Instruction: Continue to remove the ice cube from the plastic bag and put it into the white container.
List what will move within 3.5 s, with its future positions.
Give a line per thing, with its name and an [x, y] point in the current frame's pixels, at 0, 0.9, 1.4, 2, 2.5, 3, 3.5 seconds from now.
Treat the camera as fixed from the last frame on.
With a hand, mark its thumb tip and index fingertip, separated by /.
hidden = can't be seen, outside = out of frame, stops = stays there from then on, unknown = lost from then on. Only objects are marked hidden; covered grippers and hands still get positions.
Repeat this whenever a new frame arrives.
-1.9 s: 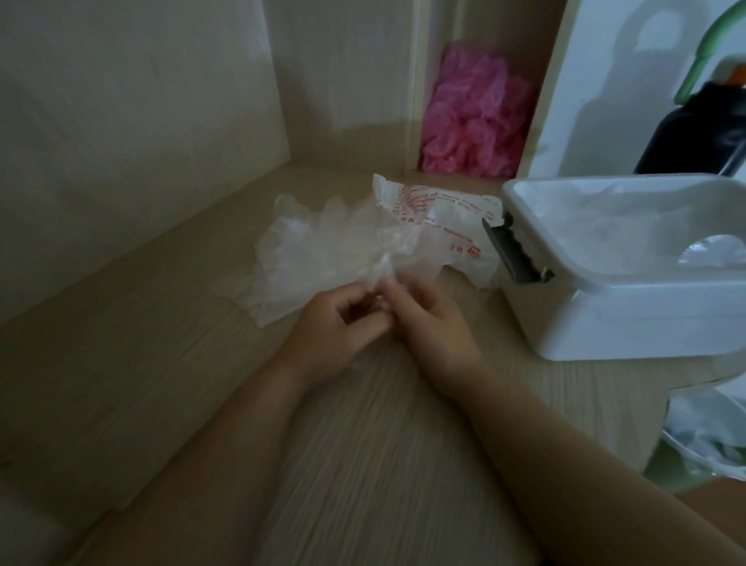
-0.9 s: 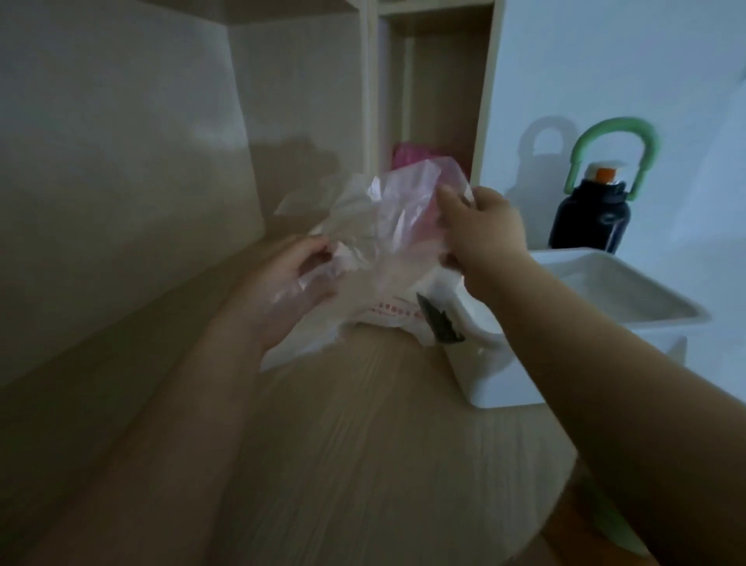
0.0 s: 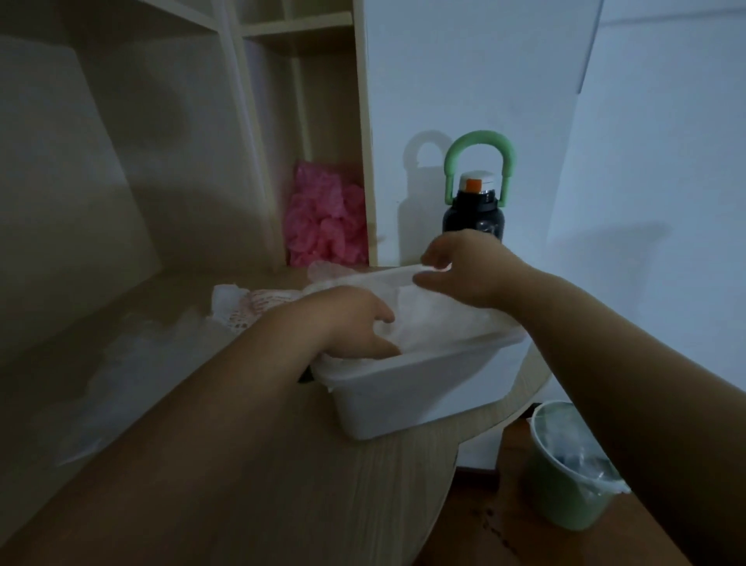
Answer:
clear plastic glove: hidden hidden hidden [161, 380] [177, 397] [180, 394] [173, 404]
left hand: [401, 342]/[399, 309] [183, 318]/[191, 301] [139, 399]/[124, 395] [137, 398]/[146, 388] [182, 412]/[158, 370] [142, 404]/[130, 378] [149, 412]/[131, 387]
right hand: [410, 273]/[422, 252] [196, 302]/[211, 279] [204, 408]/[210, 384] [174, 415]/[204, 370] [203, 389]/[194, 405] [186, 420]/[209, 368] [214, 382]/[220, 418]

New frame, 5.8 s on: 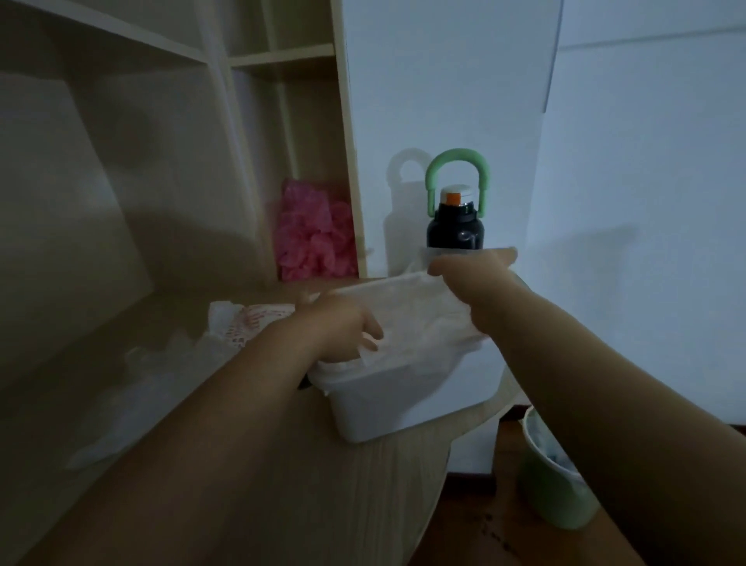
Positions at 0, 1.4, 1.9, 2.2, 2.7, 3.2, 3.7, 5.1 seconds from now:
clear plastic glove: hidden hidden [183, 415] [173, 403] [182, 376] [202, 299] [375, 288] hidden
left hand: [357, 342]/[383, 332] [276, 298]/[281, 287] [193, 445]/[194, 450] [174, 371]/[185, 385] [150, 341]/[152, 357] [179, 228]/[184, 263] [347, 289]/[350, 271] [253, 337]/[257, 315]
right hand: [438, 268]/[497, 257] [307, 282]/[320, 288] [196, 390]/[204, 370] [190, 393]/[193, 365] [209, 302]/[210, 325] [221, 212]/[231, 269] [384, 249]/[387, 254] [266, 302]/[269, 290]

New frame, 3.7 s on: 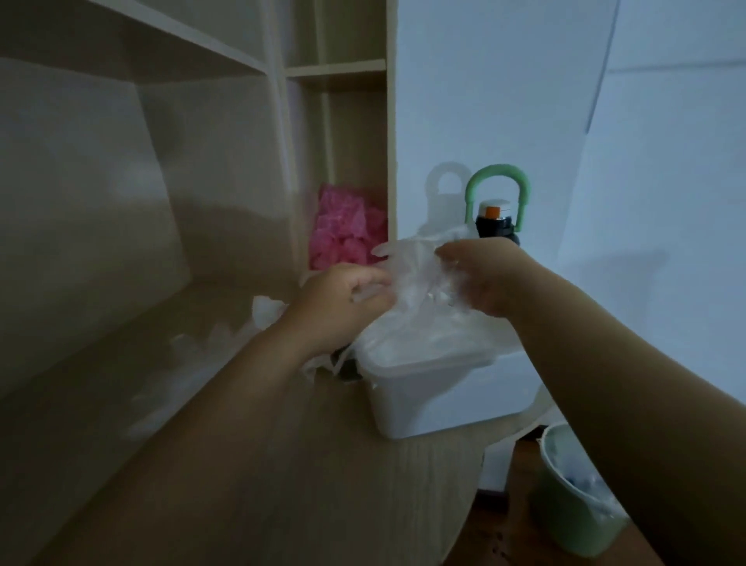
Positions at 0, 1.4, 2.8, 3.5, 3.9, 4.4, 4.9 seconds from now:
clear plastic glove: hidden hidden [244, 337] [343, 301] [456, 318] [441, 333] hidden
left hand: [399, 291]/[401, 275] [304, 330]/[306, 310] [195, 316]/[213, 319] [284, 271]/[287, 288] [425, 321]/[426, 307] [403, 351]/[407, 348] [362, 301]/[363, 271]
right hand: [432, 256]/[434, 261] [322, 298]/[323, 287] [283, 306]/[287, 310] [396, 226]/[399, 255] [510, 279]/[520, 280] [466, 353]/[462, 328] [387, 285]/[399, 282]

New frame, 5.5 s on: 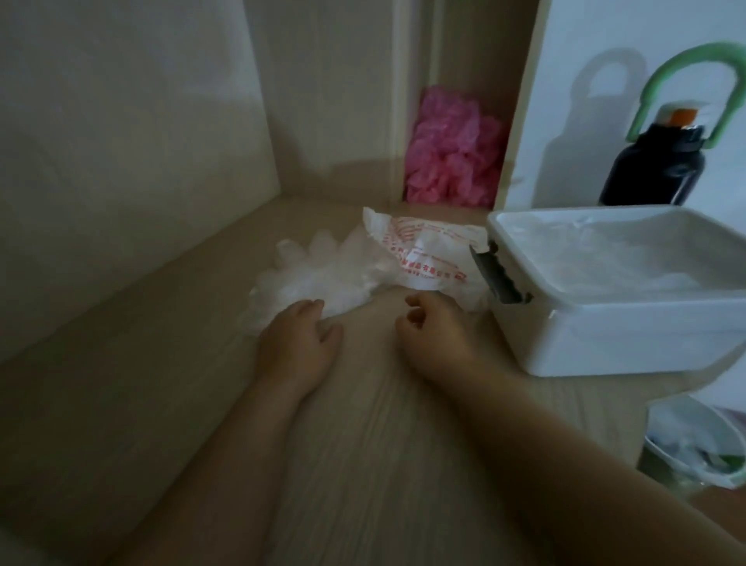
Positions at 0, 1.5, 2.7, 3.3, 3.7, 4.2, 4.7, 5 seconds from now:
clear plastic glove: hidden [362, 328] [399, 352] [348, 326] [397, 216] [622, 242] [610, 260] [599, 275]
left hand: [338, 319]/[321, 296] [370, 310]/[380, 298] [367, 284]/[369, 271] [315, 281]/[311, 275] [350, 178]/[338, 164] [603, 256]/[585, 232] [576, 287]/[583, 253] [569, 291]/[574, 270]
right hand: [397, 312]/[401, 290] [388, 285]/[384, 292] [424, 319]/[406, 317] [397, 295]/[389, 311] [472, 183]/[470, 184] [684, 237]/[666, 251] [628, 269]/[611, 223] [634, 296]/[604, 249]

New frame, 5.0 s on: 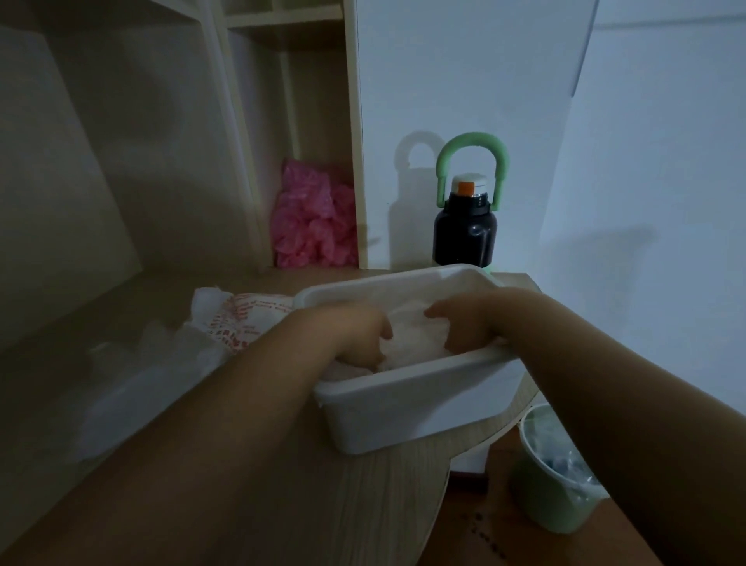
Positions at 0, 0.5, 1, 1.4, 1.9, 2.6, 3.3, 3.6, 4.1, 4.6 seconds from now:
clear plastic glove: hidden hidden hidden hidden [140, 389] [149, 389] [142, 373] [118, 332] [145, 296] [247, 276]
left hand: [380, 356]/[393, 331] [232, 297]/[236, 273] [138, 414]/[130, 418] [120, 422]/[126, 418] [154, 418]/[162, 404] [108, 434]/[117, 395] [141, 428]/[134, 415] [117, 356]/[140, 350] [167, 261]/[194, 275] [132, 243]/[88, 250]
right hand: [436, 353]/[419, 308] [255, 293]/[268, 257] [202, 414]/[209, 385] [201, 415]/[201, 400] [178, 404]/[180, 393] [179, 400]/[186, 415] [190, 351]/[171, 364] [177, 293]/[172, 305] [217, 221]/[199, 262] [313, 241]/[306, 248]

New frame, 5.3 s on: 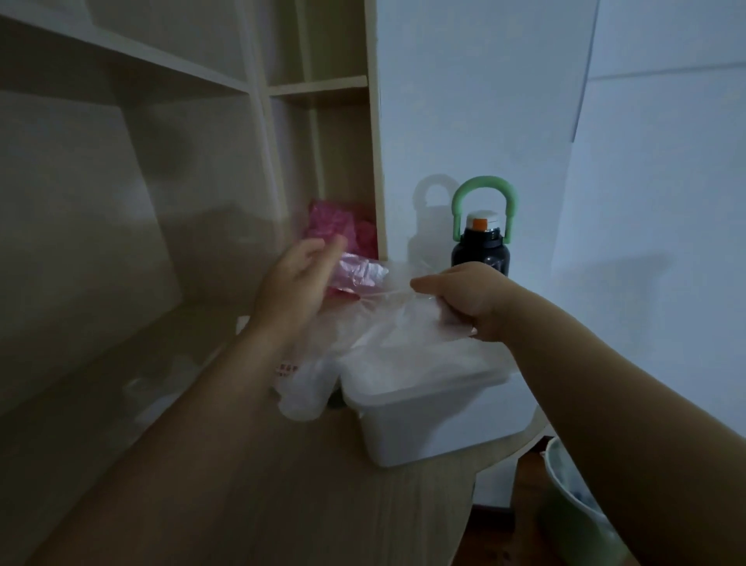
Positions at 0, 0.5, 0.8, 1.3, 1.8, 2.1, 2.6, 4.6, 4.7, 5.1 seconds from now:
clear plastic glove: [373, 321] [440, 344] [432, 349] [414, 355] hidden hidden hidden hidden hidden hidden
clear plastic glove: hidden hidden hidden hidden hidden hidden hidden [357, 292] [372, 306] [442, 332]
left hand: [339, 236]/[339, 249] [406, 370]/[413, 342] [407, 376]/[415, 348] [385, 316]/[378, 307] [204, 416]/[205, 400] [190, 431]/[174, 404] [180, 432]/[181, 409] unknown
right hand: [412, 288]/[430, 300] [460, 298]/[481, 271] [448, 361]/[449, 331] [410, 311]/[412, 287] [222, 391]/[229, 370] [249, 422]/[251, 406] [234, 430]/[238, 415] [408, 281]/[409, 284] [429, 293]/[431, 295] [493, 314]/[493, 315]

